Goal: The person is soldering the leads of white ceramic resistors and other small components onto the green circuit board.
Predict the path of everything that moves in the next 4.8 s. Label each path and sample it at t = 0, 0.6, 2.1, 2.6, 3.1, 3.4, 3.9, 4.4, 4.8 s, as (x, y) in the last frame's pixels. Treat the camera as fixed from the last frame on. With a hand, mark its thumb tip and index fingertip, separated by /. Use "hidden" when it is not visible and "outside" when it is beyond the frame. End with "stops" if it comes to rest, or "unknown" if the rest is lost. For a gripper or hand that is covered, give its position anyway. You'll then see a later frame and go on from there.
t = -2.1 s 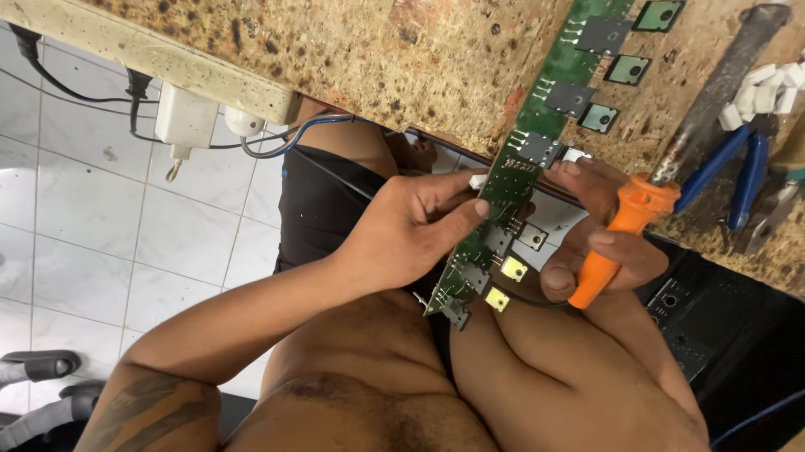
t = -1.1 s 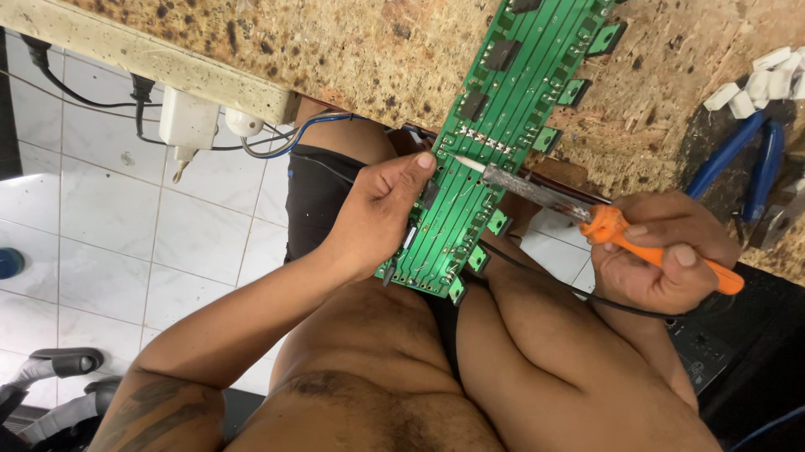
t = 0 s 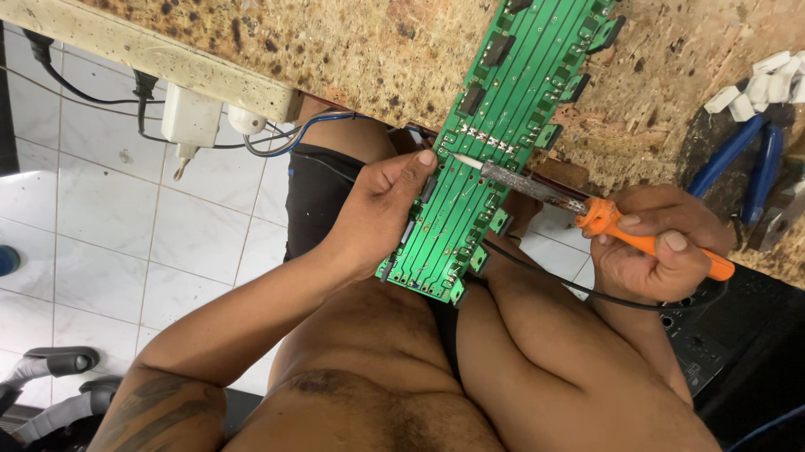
green circuit board: (491, 136) (509, 152) (565, 138) (557, 127) (525, 152) (515, 151) (508, 152) (497, 148) (496, 147)
orange-handled soldering iron: (594, 215) (637, 161) (675, 144) (646, 136) (662, 154) (712, 249) (623, 228) (604, 223) (608, 220)
left hand: (429, 155)/(399, 199) (465, 191)/(491, 161) (505, 196)/(523, 171) (507, 206)/(517, 153) (480, 200)/(492, 146) (465, 188)/(492, 152) (450, 181)/(485, 153) (434, 176)/(410, 209) (431, 177)/(415, 210)
right hand: (667, 234)/(630, 228) (547, 220)/(591, 223) (624, 207)/(640, 183) (560, 190)/(592, 198) (569, 235)/(624, 223) (679, 256)/(692, 206) (684, 266)/(659, 257) (677, 259)/(640, 247) (683, 255)/(646, 246)

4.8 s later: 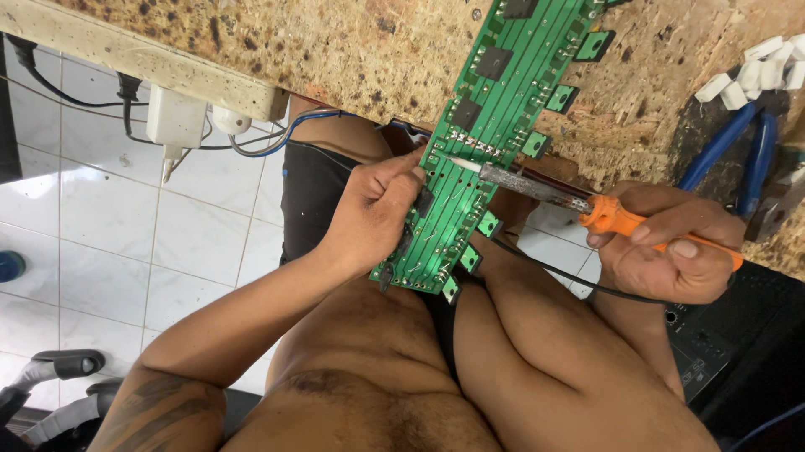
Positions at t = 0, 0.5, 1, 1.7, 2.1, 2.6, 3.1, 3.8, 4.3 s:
green circuit board: (479, 139) (477, 139) (477, 140) (478, 142) (504, 151) (530, 144) (528, 139) (537, 138) (541, 131)
orange-handled soldering iron: (597, 212) (590, 207) (592, 201) (595, 210) (640, 171) (590, 111) (588, 113) (625, 106) (630, 116)
left hand: (415, 171)/(399, 205) (416, 169)/(402, 203) (419, 170)/(456, 173) (423, 174)/(458, 178) (464, 207)/(474, 159) (487, 197)/(508, 164) (488, 188)/(497, 169) (502, 244)/(502, 166) (503, 263)/(501, 161)
right hand: (673, 246)/(636, 238) (666, 243)/(628, 226) (674, 227)/(636, 216) (667, 238)/(638, 220) (575, 229)/(606, 238) (533, 193)/(568, 175) (531, 194)/(568, 182) (543, 184)/(600, 173) (545, 188)/(597, 182)

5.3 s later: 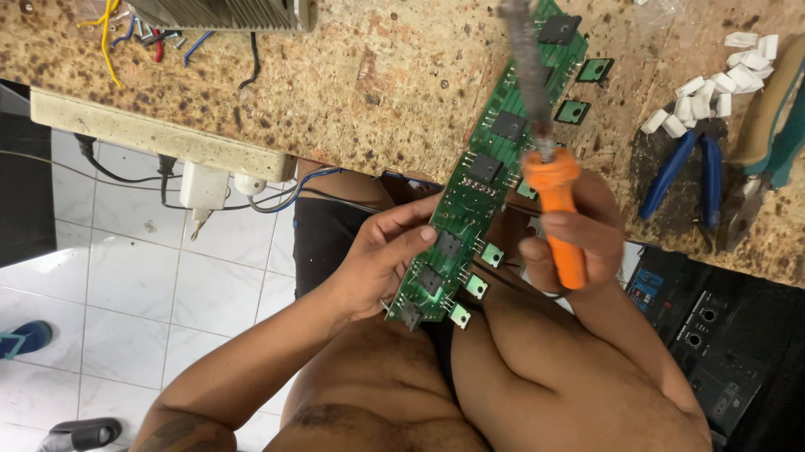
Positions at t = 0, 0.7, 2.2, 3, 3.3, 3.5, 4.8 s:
green circuit board: (484, 173) (456, 105) (459, 111) (456, 120) (448, 142) (462, 154) (483, 152)
orange-handled soldering iron: (550, 166) (577, 250) (540, 256) (557, 239) (600, 217) (590, 201) (564, 171)
left hand: (440, 227)/(452, 192) (404, 173)/(425, 140) (409, 180)/(417, 148) (412, 186)/(421, 148) (429, 219)/(420, 162) (469, 239)/(450, 178) (461, 192)/(466, 189)
right hand: (532, 243)/(553, 222) (603, 321)/(599, 287) (583, 304)/(564, 284) (606, 273)/(591, 259) (588, 269)/(559, 243) (527, 291)/(578, 259) (480, 266)/(560, 233)

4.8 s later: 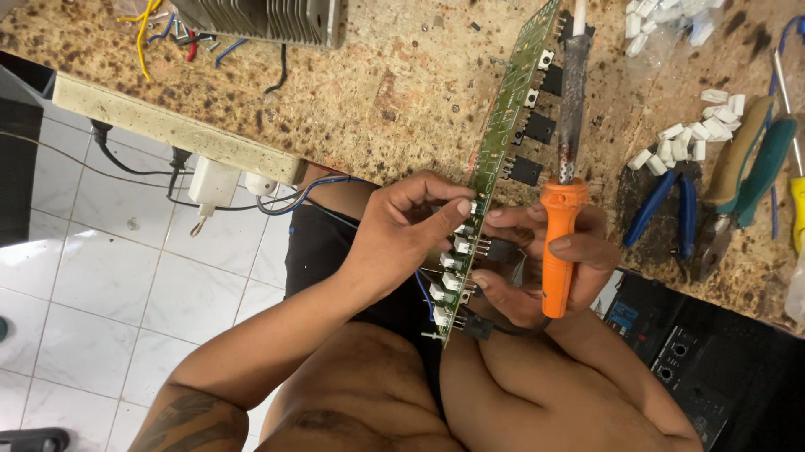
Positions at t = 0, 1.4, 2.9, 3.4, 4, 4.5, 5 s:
green circuit board: (492, 169) (416, 110) (448, 289) (411, 320) (244, 435) (228, 425) (263, 397)
orange-handled soldering iron: (565, 191) (611, 205) (679, 106) outside outside outside (366, 395)
left hand: (469, 205)/(472, 203) (427, 217)/(414, 155) (378, 267)/(441, 264) (331, 348)/(425, 295) outside/(308, 429) outside/(303, 392) (281, 385)/(277, 401)
right hand: (482, 274)/(559, 245) (514, 307)/(587, 266) (598, 245)/(688, 174) outside outside/(660, 399) outside (324, 448)/outside

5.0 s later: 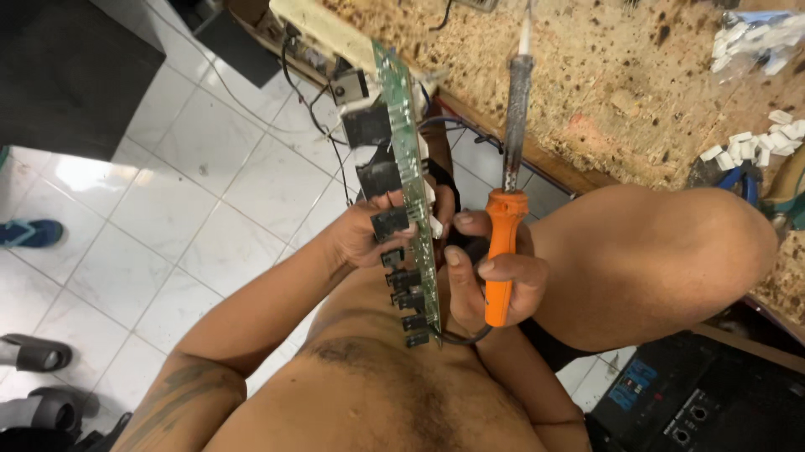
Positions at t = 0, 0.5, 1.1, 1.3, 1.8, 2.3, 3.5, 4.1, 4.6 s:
green circuit board: (413, 201) (429, 221) (438, 232) (445, 222) (418, 211) (429, 182) (427, 182) (420, 182) (416, 182)
orange-handled soldering iron: (508, 200) (512, 230) (515, 239) (525, 237) (559, 277) (575, 265) (516, 327) stops
left hand: (420, 205)/(412, 219) (408, 248)/(392, 255) (425, 257)/(421, 255) (433, 263)/(433, 259) (447, 271)/(454, 246) (441, 226)/(445, 177) (443, 218)/(443, 191) (437, 222)/(438, 198) (435, 223)/(440, 192)
right hand: (451, 251)/(486, 269) (465, 281)/(498, 301) (464, 292)/(497, 313) (465, 288)/(500, 309) (554, 358)/(559, 322) (539, 327)/(561, 293) (536, 382)/(524, 357) (540, 375)/(523, 355) (541, 372)/(523, 357)

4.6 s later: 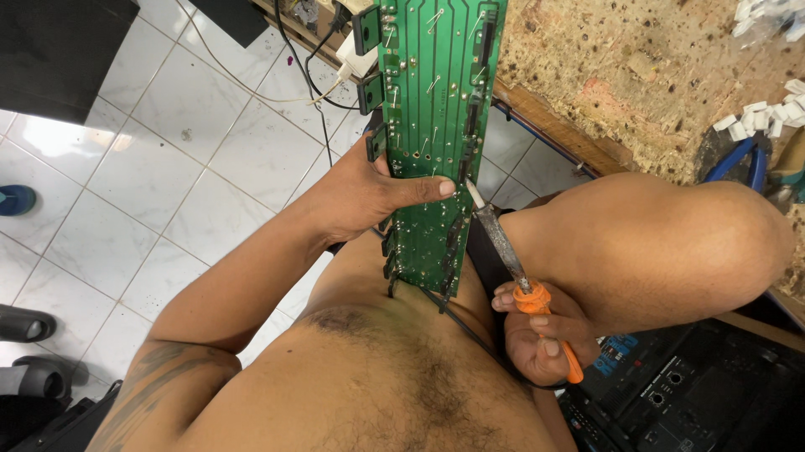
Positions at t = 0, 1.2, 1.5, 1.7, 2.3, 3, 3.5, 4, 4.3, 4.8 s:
green circuit board: (433, 141) (427, 146) (428, 143) (429, 144) (430, 144) (403, 162) (384, 165) (408, 161) (434, 202) (418, 315)
orange-handled soldering iron: (530, 291) (528, 295) (528, 294) (525, 295) (526, 295) (581, 294) (556, 282) (538, 227) (547, 210) (546, 247)
left hand: (454, 185)/(457, 153) (447, 194)/(454, 153) (446, 191)/(449, 154) (446, 191)/(450, 156) (448, 189)/(450, 160) (415, 222)/(435, 186) (402, 227)/(427, 209) (448, 235)/(467, 204) (469, 232)/(460, 224) (443, 268)/(468, 259)
right hand: (552, 340)/(535, 325) (554, 341)/(534, 328) (551, 339)/(533, 329) (551, 340)/(531, 328) (551, 343)/(531, 328) (579, 357)/(575, 335) (554, 346)/(553, 330) (475, 291)/(520, 274) (474, 250)/(523, 255) (467, 298)/(517, 299)

